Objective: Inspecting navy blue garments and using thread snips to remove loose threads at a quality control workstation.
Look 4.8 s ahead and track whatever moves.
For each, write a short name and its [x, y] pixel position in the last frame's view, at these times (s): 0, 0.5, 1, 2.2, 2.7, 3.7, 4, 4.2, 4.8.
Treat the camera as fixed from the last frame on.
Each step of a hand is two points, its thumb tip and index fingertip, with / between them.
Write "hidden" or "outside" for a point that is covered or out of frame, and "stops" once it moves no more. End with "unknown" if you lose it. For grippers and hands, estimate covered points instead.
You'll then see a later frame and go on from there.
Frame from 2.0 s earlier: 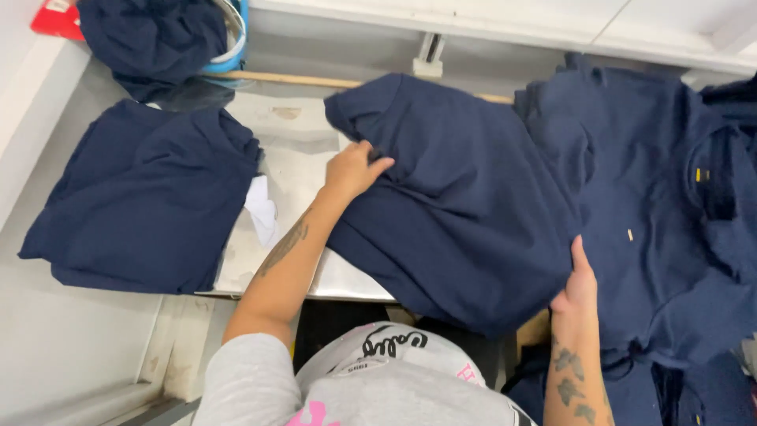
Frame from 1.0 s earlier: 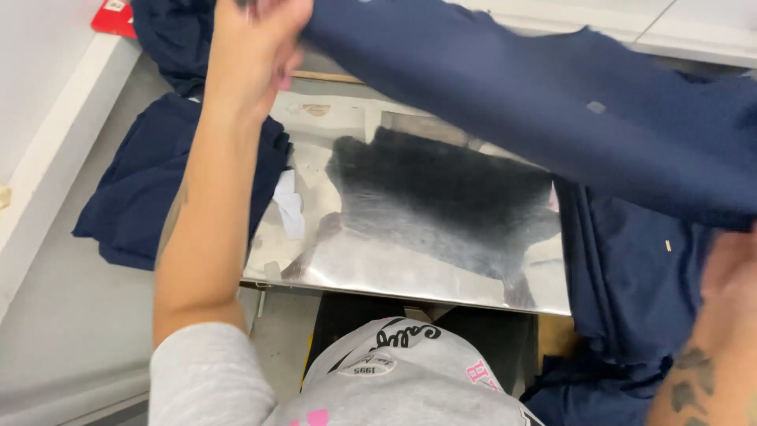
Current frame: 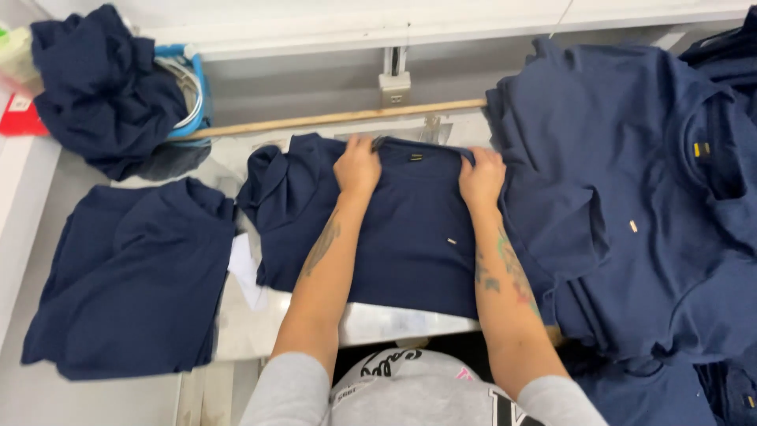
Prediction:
black thread snips: [377, 143] hidden hidden hidden hidden hidden hidden [415, 177] [419, 175]
left hand: [373, 151]/[371, 144] [363, 144]/[363, 143] [361, 146]/[362, 144] [437, 166]/[436, 157] [430, 170]/[439, 152] [433, 170]/[440, 157] [428, 167]/[434, 148] [434, 172]/[428, 159] [428, 168]/[428, 166]
right hand: [463, 157]/[468, 149] [486, 164]/[476, 168] [485, 156]/[472, 163] [441, 167]/[444, 160] [440, 169]/[444, 163] [438, 170]/[442, 165] stops

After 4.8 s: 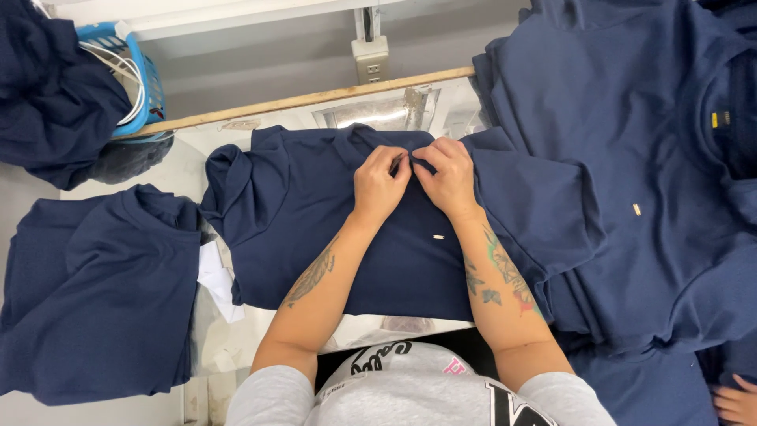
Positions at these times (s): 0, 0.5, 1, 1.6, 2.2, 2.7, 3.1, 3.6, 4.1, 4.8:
black thread snips: [396, 164] [392, 165] [397, 165] [409, 158] [420, 152] hidden hidden hidden hidden hidden
left hand: [406, 156]/[406, 154] [406, 157]/[407, 154] [404, 157]/[405, 157] [409, 157]/[406, 125] [418, 160]/[424, 138] [410, 153]/[411, 142] [405, 151]/[407, 140] [410, 154]/[404, 126] [410, 154]/[420, 135] [413, 158]/[423, 143]
right hand: [417, 159]/[416, 155] [417, 156]/[422, 149] [414, 161]/[414, 155] [420, 153]/[425, 143] [420, 157]/[423, 147] [421, 158]/[425, 142] [430, 155]/[429, 145] [426, 154]/[429, 145] [428, 149]/[431, 142] [425, 156]/[425, 146]

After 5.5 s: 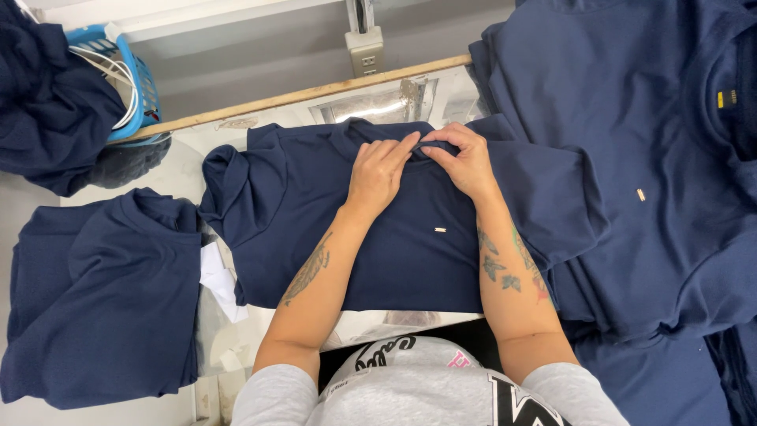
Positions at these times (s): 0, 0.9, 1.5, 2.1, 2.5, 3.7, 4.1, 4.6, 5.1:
black thread snips: hidden hidden [419, 152] [390, 162] [402, 169] [396, 165] [398, 164] [400, 167] [411, 181]
left hand: [408, 151]/[419, 135] [410, 155]/[420, 142] [414, 156]/[423, 136] [410, 150]/[404, 136] [411, 150]/[414, 146] [408, 147]/[406, 144] [400, 155]/[401, 155] [408, 147]/[409, 146] [421, 168]/[419, 166]

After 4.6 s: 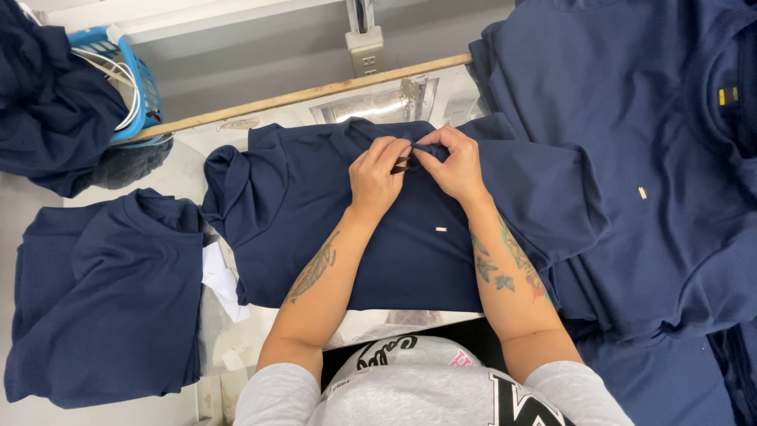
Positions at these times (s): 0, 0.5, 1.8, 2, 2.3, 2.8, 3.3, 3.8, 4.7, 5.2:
black thread snips: [400, 166] [412, 180] [415, 150] [416, 150] [416, 148] [393, 161] [392, 160] [396, 163] [392, 162] [385, 157]
left hand: [408, 146]/[409, 145] [421, 167]/[419, 165] [418, 156]/[416, 126] [419, 155]/[419, 127] [417, 155]/[415, 126] [411, 153]/[400, 128] [405, 151]/[405, 143] [411, 152]/[412, 149] [412, 157]/[412, 152] [406, 154]/[405, 154]

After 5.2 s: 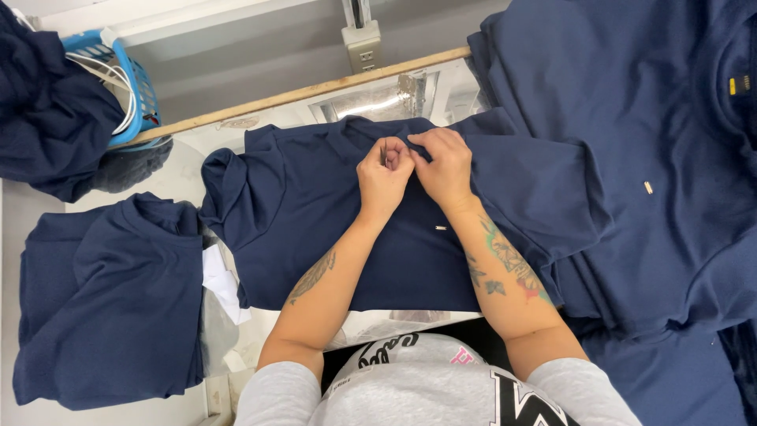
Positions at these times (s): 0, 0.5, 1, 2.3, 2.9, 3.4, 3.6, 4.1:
navy blue T-shirt: [407, 222] [408, 222] [404, 235] [346, 331] [368, 232] [372, 244] stops
black thread snips: [383, 155] [377, 164] [369, 176] hidden hidden [339, 235] [339, 236] [347, 249]
left hand: [405, 152]/[404, 152] [405, 154]/[410, 131] [406, 182]/[401, 176] [236, 265]/[203, 276] [334, 273]/[321, 233] [373, 248]/[374, 223] [368, 246]/[375, 227] [380, 262]/[383, 252]
right hand: [413, 148]/[410, 138] [429, 154]/[420, 114] [457, 183]/[454, 178] [500, 222]/[508, 225] [394, 223]/[390, 216] [403, 238]/[392, 216] [400, 248]/[394, 218] [403, 250]/[403, 217]

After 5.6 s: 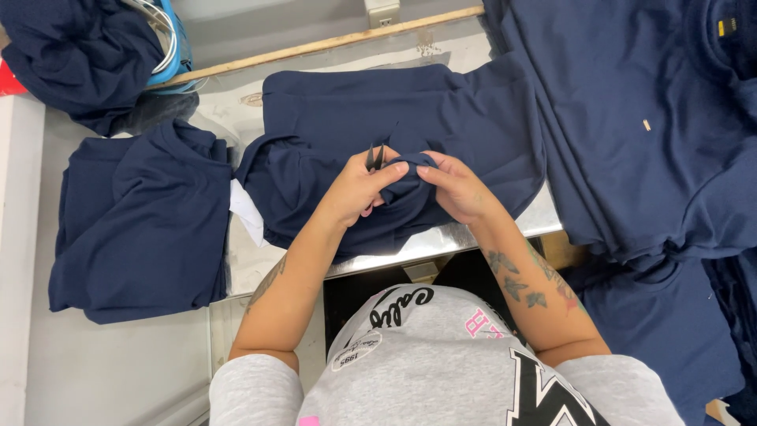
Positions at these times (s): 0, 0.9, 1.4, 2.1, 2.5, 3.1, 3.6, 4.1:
black thread snips: [375, 159] [378, 165] [377, 167] [382, 170] [385, 157] [380, 160] [378, 164] [377, 200]
left hand: [404, 166]/[401, 169] [407, 173]/[406, 176] [408, 173]/[409, 174] [395, 178]/[397, 166] [397, 182]/[391, 182] [393, 185]/[389, 183] [395, 191]/[392, 186] [371, 167]/[399, 154]
right hand: [419, 169]/[407, 163] [416, 183]/[411, 172] [416, 181]/[417, 172] [411, 188]/[406, 180] [411, 171]/[409, 173] [405, 165]/[409, 175] [401, 172]/[406, 154] [405, 212]/[409, 192]

